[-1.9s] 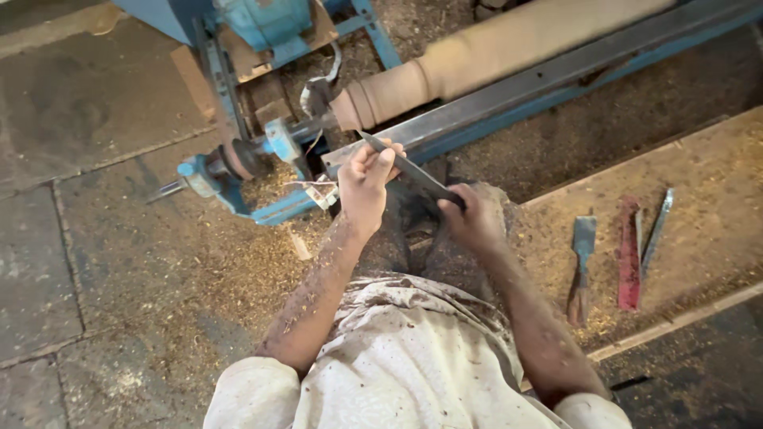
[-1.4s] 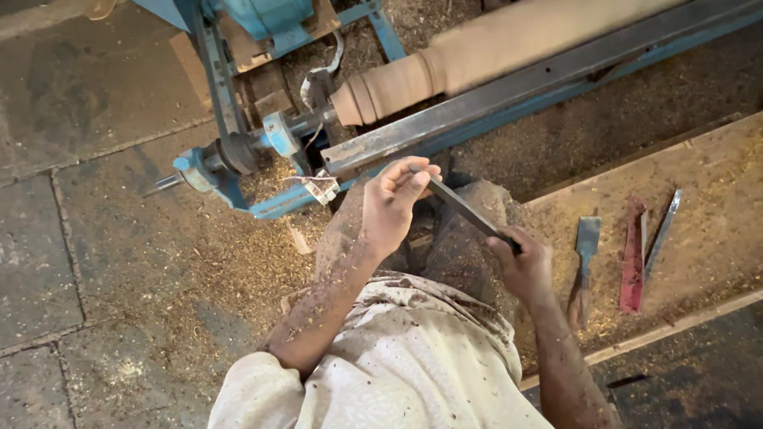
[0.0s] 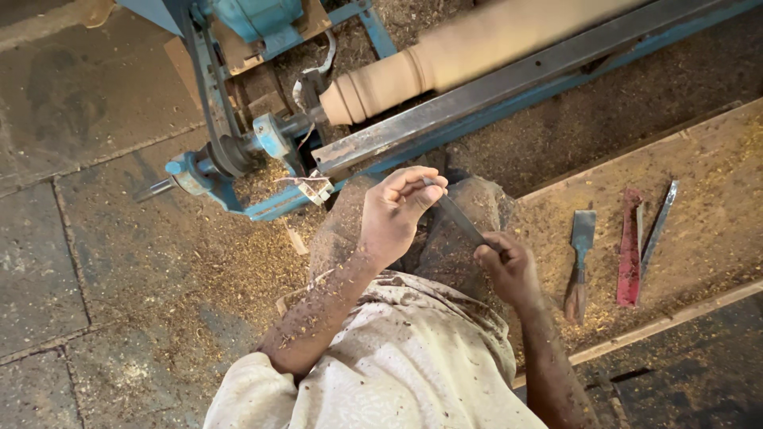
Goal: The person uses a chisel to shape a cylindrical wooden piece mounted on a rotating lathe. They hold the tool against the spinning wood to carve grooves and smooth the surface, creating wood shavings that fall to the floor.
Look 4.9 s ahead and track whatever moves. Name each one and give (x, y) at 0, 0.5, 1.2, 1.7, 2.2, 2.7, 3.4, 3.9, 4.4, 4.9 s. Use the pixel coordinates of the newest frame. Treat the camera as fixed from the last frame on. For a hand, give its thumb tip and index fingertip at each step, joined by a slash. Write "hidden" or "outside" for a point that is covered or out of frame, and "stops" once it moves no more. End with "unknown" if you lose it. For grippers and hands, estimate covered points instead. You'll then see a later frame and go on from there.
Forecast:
dark flat steel chisel: (460, 219) (458, 224) (486, 245) (486, 219) (485, 193) (430, 215) (409, 182) (414, 182) (417, 179) (410, 187)
left hand: (436, 191)/(436, 174) (439, 191)/(436, 172) (461, 205)/(448, 185) (516, 277)/(527, 263) (505, 216)/(501, 208) (393, 149)/(408, 161) (390, 170)/(402, 147) stops
right hand: (482, 249)/(476, 246) (480, 255)/(474, 266) (508, 290)/(512, 286) (529, 273)/(541, 268) (500, 261)/(495, 251) (455, 276)/(452, 258) (419, 217)/(421, 198) (433, 215)/(430, 195) (438, 208)/(433, 188) (422, 221)/(421, 204)

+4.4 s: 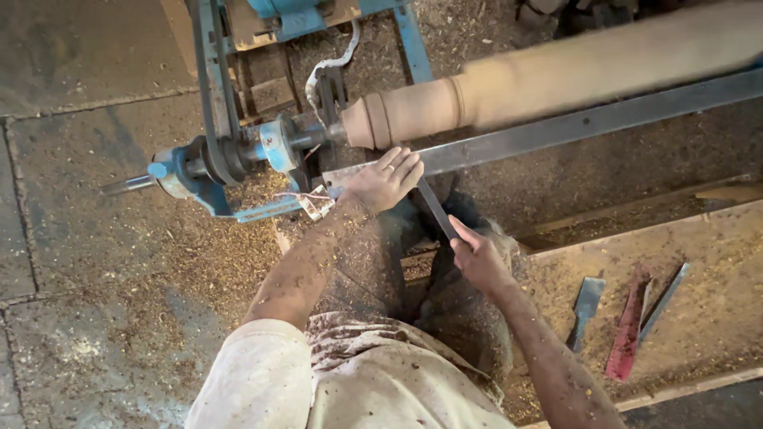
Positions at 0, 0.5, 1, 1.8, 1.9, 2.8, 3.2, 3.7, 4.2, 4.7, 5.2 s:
left hand: (405, 185)/(417, 162) (403, 190)/(419, 167) (410, 186)/(422, 162) (410, 182)/(417, 160) (411, 182)/(419, 159) (412, 186)/(426, 161) (417, 185)/(427, 160) (418, 184)/(435, 164) (416, 186)/(429, 165) stops
right hand: (451, 242)/(448, 216) (431, 251)/(431, 229) (436, 249)/(437, 225) (456, 238)/(453, 213) (459, 237)/(454, 213) (437, 248)/(437, 226) (444, 248)/(444, 224) (436, 246)/(436, 221) (443, 245)/(441, 222) (454, 237)/(452, 213) (429, 250)/(432, 228)

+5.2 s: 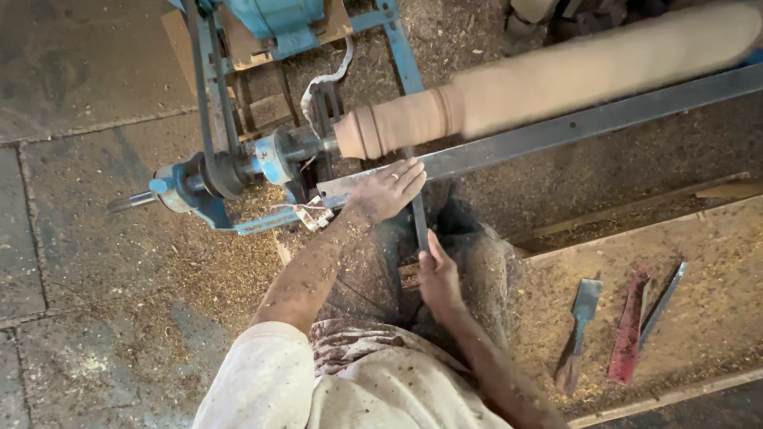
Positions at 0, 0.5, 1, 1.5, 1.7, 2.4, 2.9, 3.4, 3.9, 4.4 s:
dark flat steel chisel: (418, 214) (426, 212) (430, 208) (433, 206) (431, 208) (418, 213) (425, 211) (429, 209) stops
right hand: (423, 255)/(427, 233) (441, 246)/(438, 223) (448, 240)/(445, 217) (454, 238)/(448, 215) (448, 236)/(445, 213) (424, 249)/(422, 229) (437, 247)/(438, 228) (442, 238)/(441, 216) (448, 239)/(446, 217) (448, 231)/(440, 212)

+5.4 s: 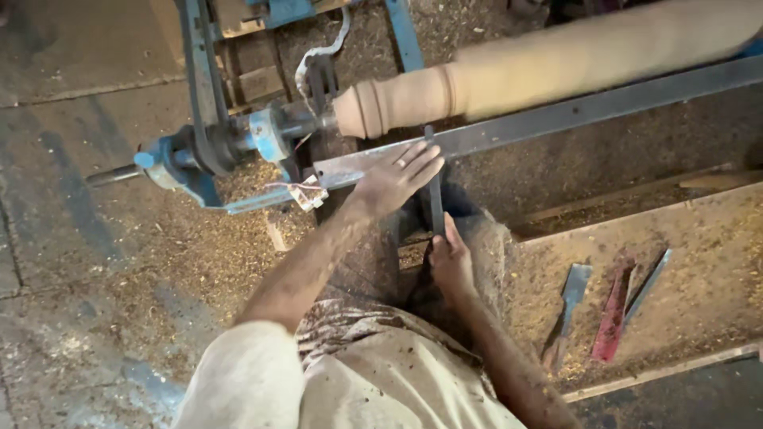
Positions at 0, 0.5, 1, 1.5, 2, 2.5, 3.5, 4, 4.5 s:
dark flat steel chisel: (435, 197) (432, 192) (436, 190) (441, 186) (429, 191) (420, 193) (443, 183) (423, 192) (422, 192)
left hand: (413, 182)/(436, 159) (417, 170)/(429, 148) (418, 169)/(426, 146) (417, 168)/(422, 145) (413, 170)/(425, 147) (413, 175)/(428, 154) (412, 170)/(424, 148) (411, 174)/(423, 153) (415, 170)/(430, 150)
right hand: (433, 236)/(439, 210) (441, 233)/(443, 210) (451, 227)/(451, 204) (464, 221)/(460, 197) (440, 230)/(439, 210) (420, 233)/(427, 212) (465, 213)/(462, 192) (428, 225)/(430, 206) (424, 225)/(429, 205)

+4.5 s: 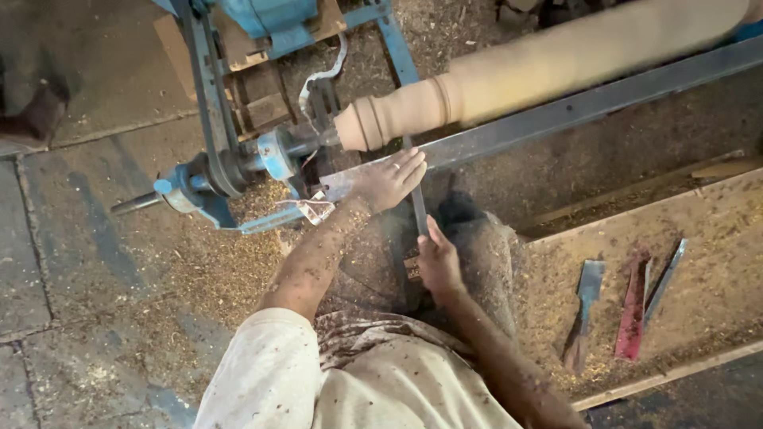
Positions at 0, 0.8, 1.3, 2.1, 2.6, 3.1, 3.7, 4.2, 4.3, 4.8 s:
dark flat steel chisel: (417, 203) (431, 191) (436, 187) (431, 201) (436, 196) (437, 193) (437, 191) (423, 197) (423, 196) (437, 191)
left hand: (409, 181)/(422, 161) (404, 182)/(415, 158) (414, 177)/(416, 154) (415, 180)/(426, 156) (415, 178)/(424, 156) (415, 177)/(422, 156) (412, 175)/(418, 153) (405, 179)/(414, 155) stops
right hand: (422, 235)/(425, 214) (445, 215)/(444, 192) (458, 210)/(451, 193) (442, 238)/(444, 220) (452, 233)/(452, 212) (454, 223)/(451, 203) (453, 213)/(450, 192) (435, 228)/(435, 208) (438, 228)/(435, 209) (461, 214)/(454, 192)

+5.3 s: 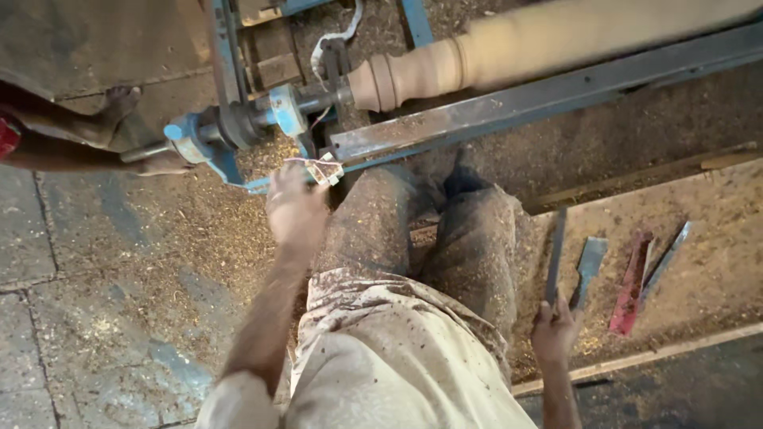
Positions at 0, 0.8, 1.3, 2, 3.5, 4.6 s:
round-nosed steel chisel: hidden (1, 124) (197, 156) (465, 200) (403, 220) (415, 221)
left hand: (331, 187)/(300, 164) (240, 186)/(208, 175) (191, 122)/(173, 100) (451, 218)/(480, 207) (378, 210)/(388, 184) (358, 212)/(367, 179)
right hand: (545, 302)/(552, 288) (506, 268)/(505, 266) (530, 272)/(530, 271) (507, 255)/(507, 252) (416, 248)/(409, 241) (453, 239)/(465, 222)

